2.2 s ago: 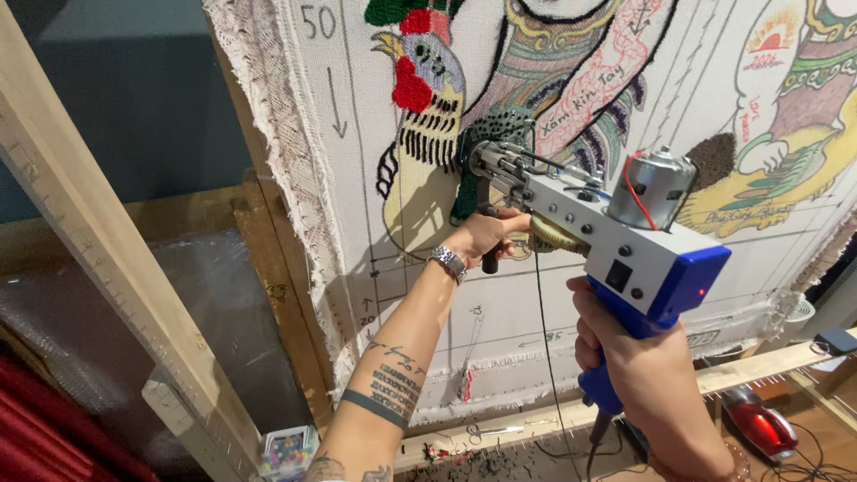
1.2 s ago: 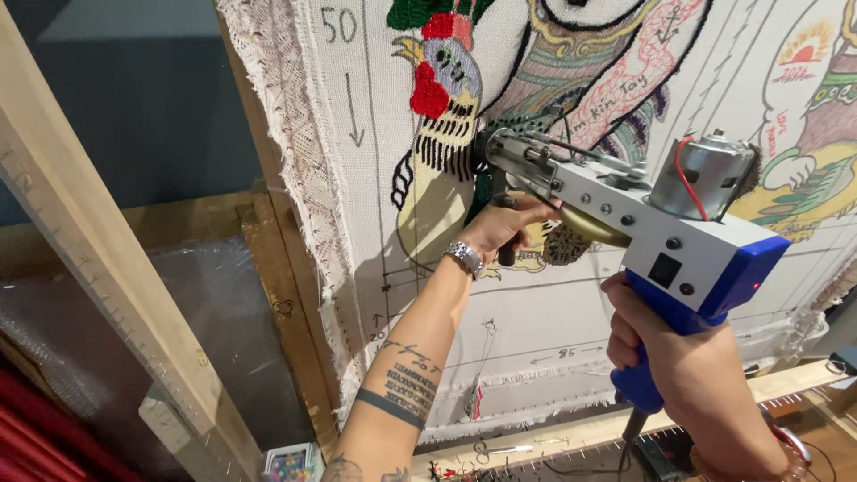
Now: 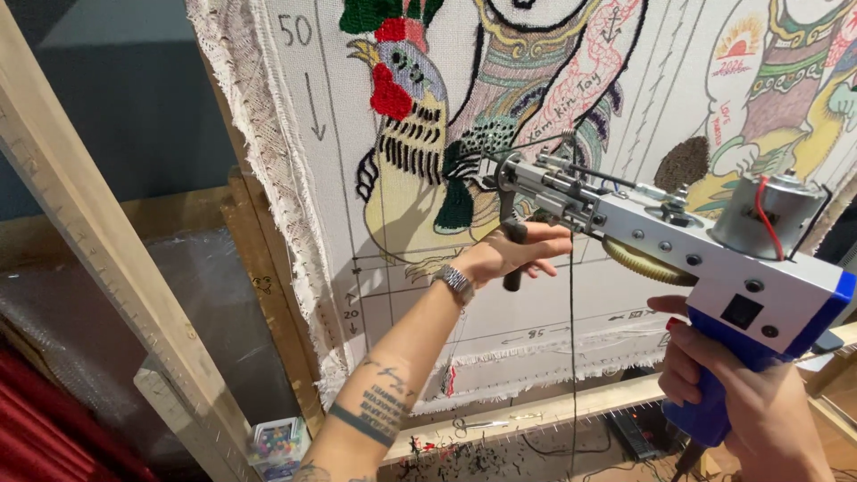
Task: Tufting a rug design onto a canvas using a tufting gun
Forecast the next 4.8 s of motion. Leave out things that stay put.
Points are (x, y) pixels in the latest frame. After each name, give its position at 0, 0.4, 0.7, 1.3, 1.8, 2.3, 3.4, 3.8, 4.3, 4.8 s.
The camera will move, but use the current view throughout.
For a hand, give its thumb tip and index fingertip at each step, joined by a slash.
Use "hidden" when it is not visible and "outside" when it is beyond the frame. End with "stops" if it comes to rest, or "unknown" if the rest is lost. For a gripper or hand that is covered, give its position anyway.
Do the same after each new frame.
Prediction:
blue and white tufting gun: (696, 262) (740, 291) (737, 309) (730, 327) (734, 335) (733, 339) (686, 257) (659, 235) (640, 224) (582, 225)
left hand: (568, 246)/(574, 234) (463, 166)/(449, 154) (453, 156)/(453, 154) (471, 158)/(459, 154) (458, 161)/(449, 161) (449, 155)/(447, 155) (565, 265)/(575, 265) (553, 261)/(560, 264) (548, 254)/(552, 255) (522, 233)/(523, 233)
right hand: (675, 331)/(650, 301) (715, 359)/(691, 332) (713, 384)/(685, 354) (705, 396)/(684, 375) (711, 400)/(684, 372) (715, 407)/(686, 378) (674, 331)/(646, 306) (648, 308)/(630, 286) (627, 293)/(611, 278) (560, 288)/(555, 279)

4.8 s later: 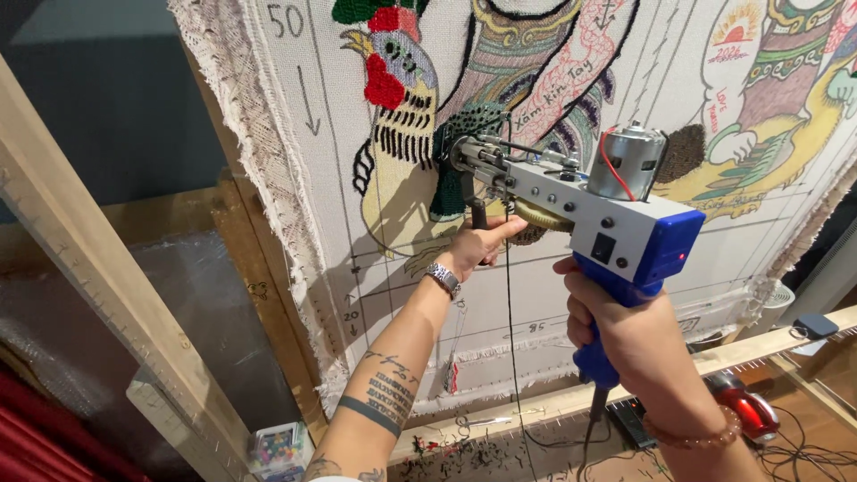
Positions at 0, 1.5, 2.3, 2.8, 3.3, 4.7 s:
blue and white tufting gun: (587, 217) (582, 198) (671, 216) (719, 227) (671, 228) (595, 203)
left hand: (523, 226)/(524, 226) (513, 205)/(523, 197) (548, 225)/(569, 214) (576, 238)/(580, 246) (557, 257)/(568, 257) (521, 209)/(532, 208)
right hand: (568, 281)/(562, 272) (550, 253)/(547, 250) (648, 283)/(624, 267) (695, 304)/(662, 281) (658, 304)/(630, 286) (570, 268)/(560, 262)

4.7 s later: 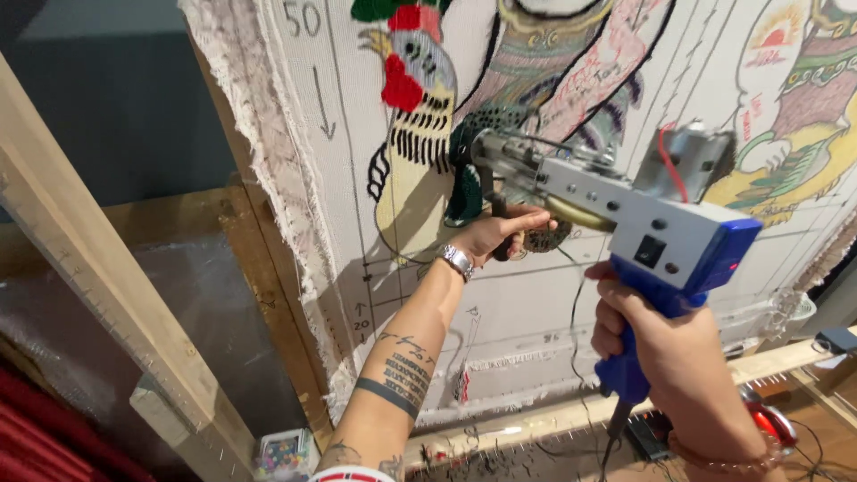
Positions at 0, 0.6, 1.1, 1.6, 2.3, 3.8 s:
blue and white tufting gun: (625, 216) (729, 248) (704, 244) (662, 231) (620, 212) (823, 303)
left hand: (542, 218)/(553, 217) (590, 251)/(601, 262) (579, 257)/(592, 252) (564, 242)/(577, 238) (542, 209)/(555, 206) (639, 295)/(643, 294)
right hand: (601, 287)/(589, 280) (702, 332)/(675, 307) (688, 328)/(657, 305) (652, 308)/(630, 292) (598, 279)/(595, 272) (817, 395)/(751, 345)

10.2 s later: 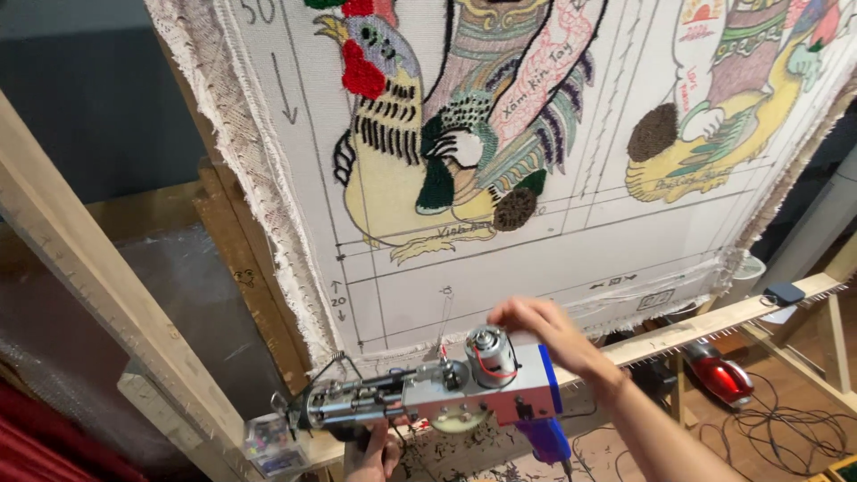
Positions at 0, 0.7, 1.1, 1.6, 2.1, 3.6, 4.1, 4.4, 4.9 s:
blue and white tufting gun: (449, 395) (566, 384) (576, 328) (745, 268) (771, 219) (626, 199) (592, 206) (560, 193) (547, 193)
left hand: (380, 415)/(391, 438) (481, 395)/(499, 396) (492, 350)/(507, 352) (569, 273)/(583, 264) (593, 248)/(598, 250) (525, 199)/(520, 210) (485, 221)/(471, 219) (483, 199)/(479, 203) (471, 191)/(464, 199)
right hand: (511, 306)/(488, 324) (613, 424)/(646, 464) (632, 367)/(631, 362) (783, 324)/(825, 368) (834, 275)/(844, 279) (641, 217)/(654, 201) (596, 203)/(618, 194) (556, 207)/(566, 217) (533, 208)/(551, 233)

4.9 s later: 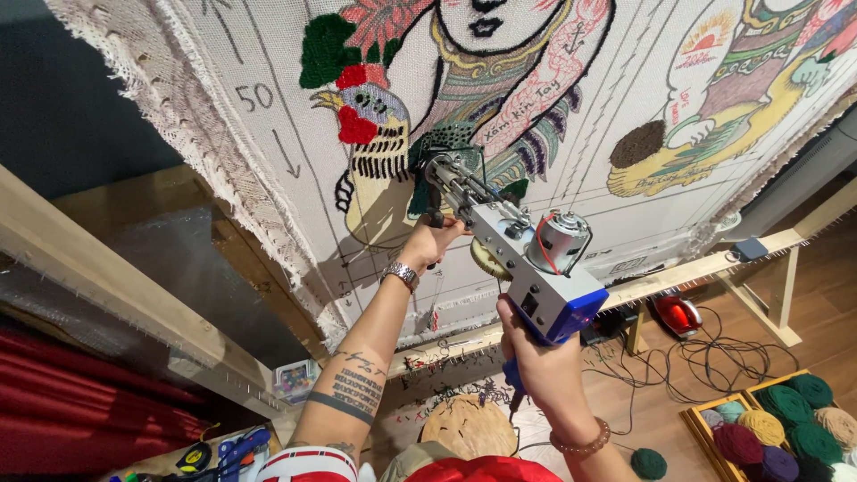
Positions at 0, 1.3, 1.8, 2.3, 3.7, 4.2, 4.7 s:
blue and white tufting gun: (520, 261) (511, 243) (514, 239) (522, 240) (622, 288) (583, 283) (561, 266)
left hand: (459, 224)/(452, 235) (441, 206)/(449, 206) (443, 200)/(443, 206) (462, 204)/(459, 210) (537, 259)/(543, 255) (515, 265)/(507, 275) (503, 255)/(503, 242)
right hand: (500, 311)/(511, 333) (506, 289)/(518, 264) (507, 285)/(516, 262) (510, 283)/(516, 271) (614, 346)/(620, 338) (578, 336)/(577, 312) (555, 321)/(559, 306)

